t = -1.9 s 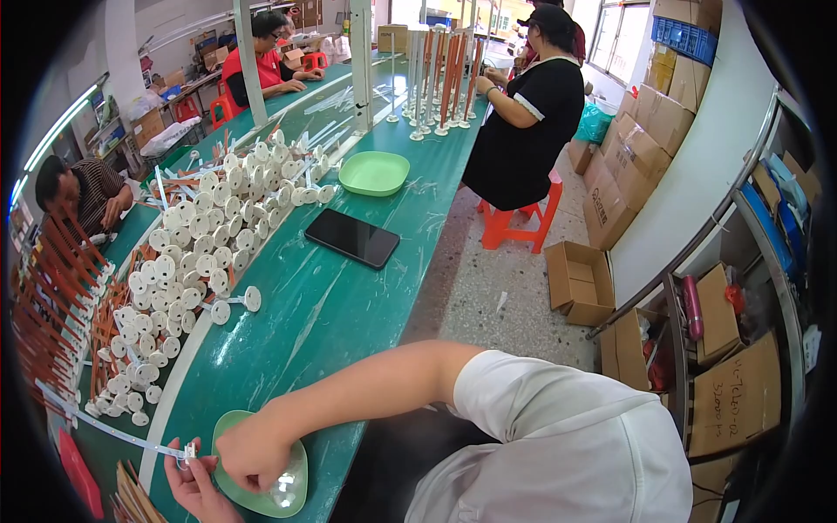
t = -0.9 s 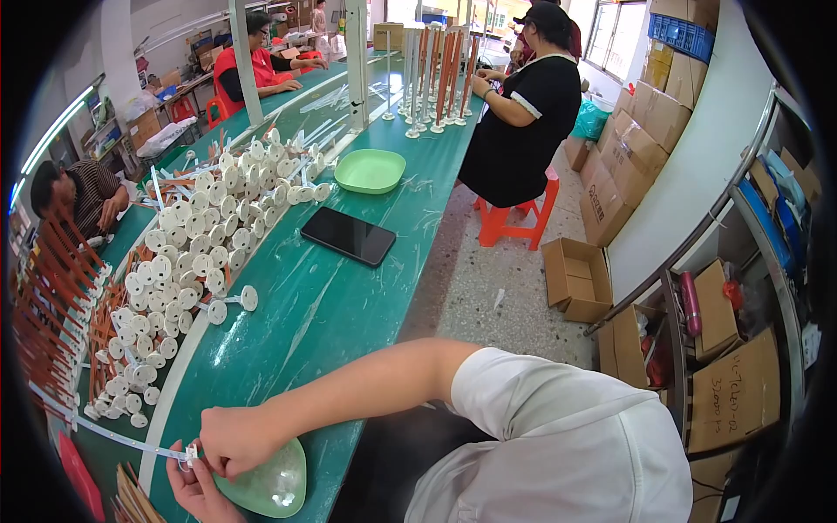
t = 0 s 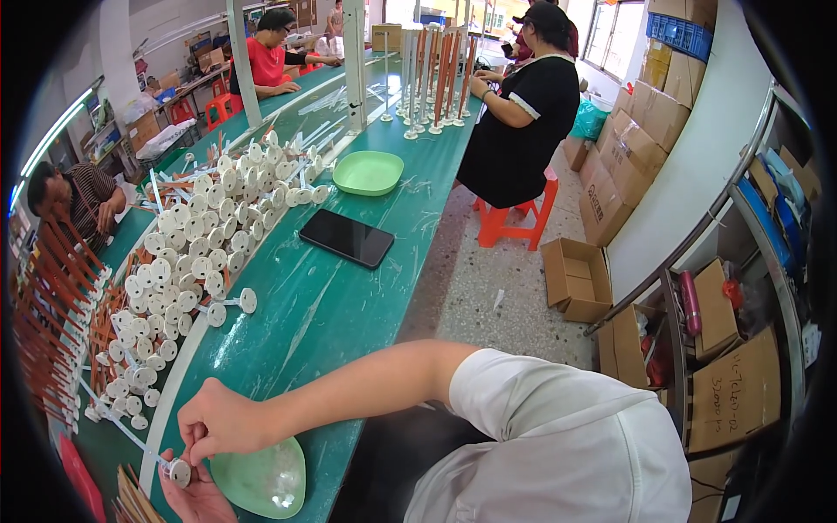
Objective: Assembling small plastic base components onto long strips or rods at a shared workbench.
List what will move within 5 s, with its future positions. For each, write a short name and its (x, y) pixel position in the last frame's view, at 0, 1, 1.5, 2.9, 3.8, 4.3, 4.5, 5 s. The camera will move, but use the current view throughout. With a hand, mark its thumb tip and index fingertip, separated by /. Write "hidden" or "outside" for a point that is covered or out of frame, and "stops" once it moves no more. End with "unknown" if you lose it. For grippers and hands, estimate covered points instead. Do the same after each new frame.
white LED strip with round plastic base: (136, 441) (126, 450) (129, 452) (172, 495) stops
left hand: (166, 484)/(176, 457) (175, 477)/(170, 456) (167, 477)/(162, 452) (179, 482)/(178, 457) (185, 481)/(182, 462) stops
right hand: (199, 459)/(203, 447) (196, 451)/(199, 446) (196, 448)/(199, 444) (203, 473)/(209, 468) (209, 477)/(215, 470) (205, 474)/(211, 469) (207, 475)/(213, 469) (213, 478)/(216, 470)

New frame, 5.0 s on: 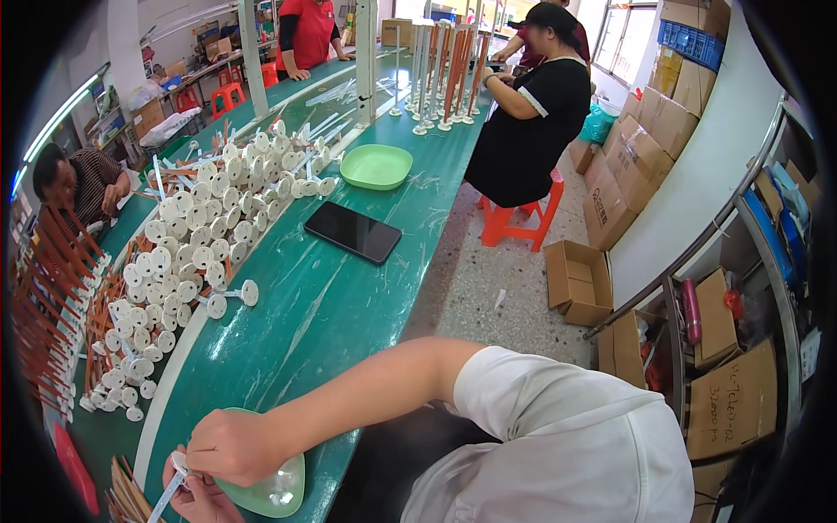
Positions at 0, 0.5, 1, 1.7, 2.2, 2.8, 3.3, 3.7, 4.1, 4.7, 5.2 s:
white LED strip with round plastic base: (167, 493) (154, 491) (150, 488) (150, 480) (167, 480) hidden outside outside outside hidden hidden
left hand: (180, 470)/(169, 448) (174, 476)/(169, 452) (172, 487)/(169, 459) (186, 471)/(189, 460) (181, 462)/(186, 452) (135, 505)/(132, 501) unknown
right hand: (209, 475)/(213, 467) (205, 478)/(208, 470) (210, 490)/(210, 483) (210, 481)/(210, 478) (206, 469)/(206, 465) (199, 450)/(198, 441) (210, 459)/(202, 457) (209, 454)/(206, 452) (215, 456)/(211, 455) (227, 467)/(228, 455) (214, 477)/(220, 465)

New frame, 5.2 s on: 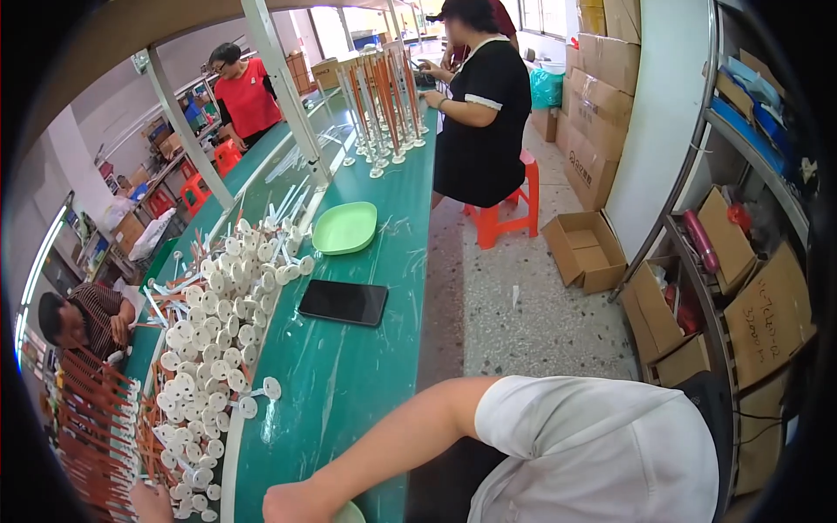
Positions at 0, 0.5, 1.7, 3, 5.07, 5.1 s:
white LED strip with round plastic base: (139, 468) hidden outside outside outside outside

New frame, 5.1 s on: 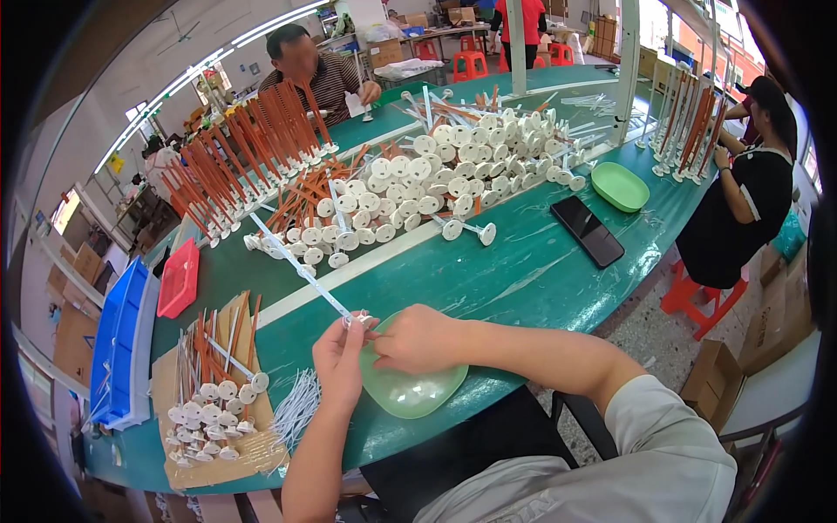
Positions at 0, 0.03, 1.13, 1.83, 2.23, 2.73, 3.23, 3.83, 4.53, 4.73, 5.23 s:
white LED strip with round plastic base: (315, 284) (316, 284) (309, 279) (306, 280) (298, 280) (311, 285) (311, 281) (304, 280) stops
left hand: (358, 321)/(368, 314) (356, 321)/(367, 315) (354, 323)/(362, 315) (338, 321)/(352, 313) (336, 322)/(347, 310) (334, 323)/(346, 313) (331, 325)/(345, 314) (332, 324)/(345, 313) (337, 328)/(347, 321) (334, 327)/(345, 322) (321, 322)/(340, 315)
right hand: (384, 368)/(397, 351) (383, 368)/(396, 352) (385, 353)/(374, 342) (370, 339)/(362, 327) (373, 320)/(372, 315) (367, 320)/(372, 311) (365, 319)/(368, 315) (364, 322)/(367, 314) (367, 324)/(371, 320) stops

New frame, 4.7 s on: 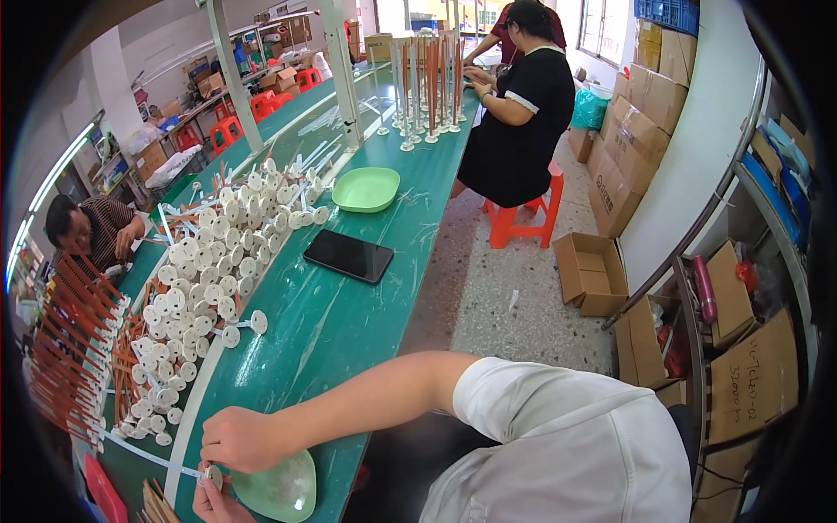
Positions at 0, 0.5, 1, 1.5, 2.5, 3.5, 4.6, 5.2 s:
white LED strip with round plastic base: (157, 459) (160, 458) (159, 463) (159, 463) (159, 466) (160, 464) (147, 468) (145, 442)
left hand: (210, 477)/(215, 466) (197, 479)/(206, 464) (199, 479)/(209, 468) (199, 479)/(206, 465) (201, 479)/(210, 469) (207, 478)/(212, 465) (213, 472)/(204, 455) (178, 446)/(184, 420)
right hand: (222, 465)/(224, 458) (225, 466)/(224, 459) (230, 464)/(222, 457) (231, 461)/(219, 453) (229, 460)/(217, 454) (224, 465)/(226, 459) (218, 458)/(218, 452) (208, 447)/(208, 441)

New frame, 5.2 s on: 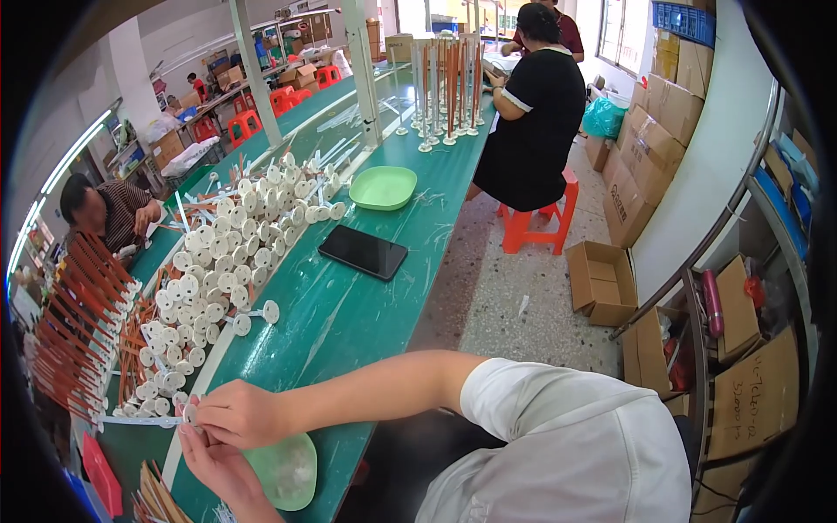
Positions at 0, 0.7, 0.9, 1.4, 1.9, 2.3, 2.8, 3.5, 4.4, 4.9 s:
white LED strip with round plastic base: (146, 421) (150, 442) (150, 446) (147, 440) (158, 462) (167, 470) (167, 469) (166, 470) (168, 466) (175, 456)
left hand: (179, 428)/(188, 402) (188, 440)/(192, 411) (191, 440)/(192, 411) (185, 441)/(185, 410) (190, 437)/(182, 414) (187, 437)/(185, 420) (188, 433)/(187, 419) (191, 435)/(185, 416) (193, 437)/(189, 418) (199, 429)/(192, 406)

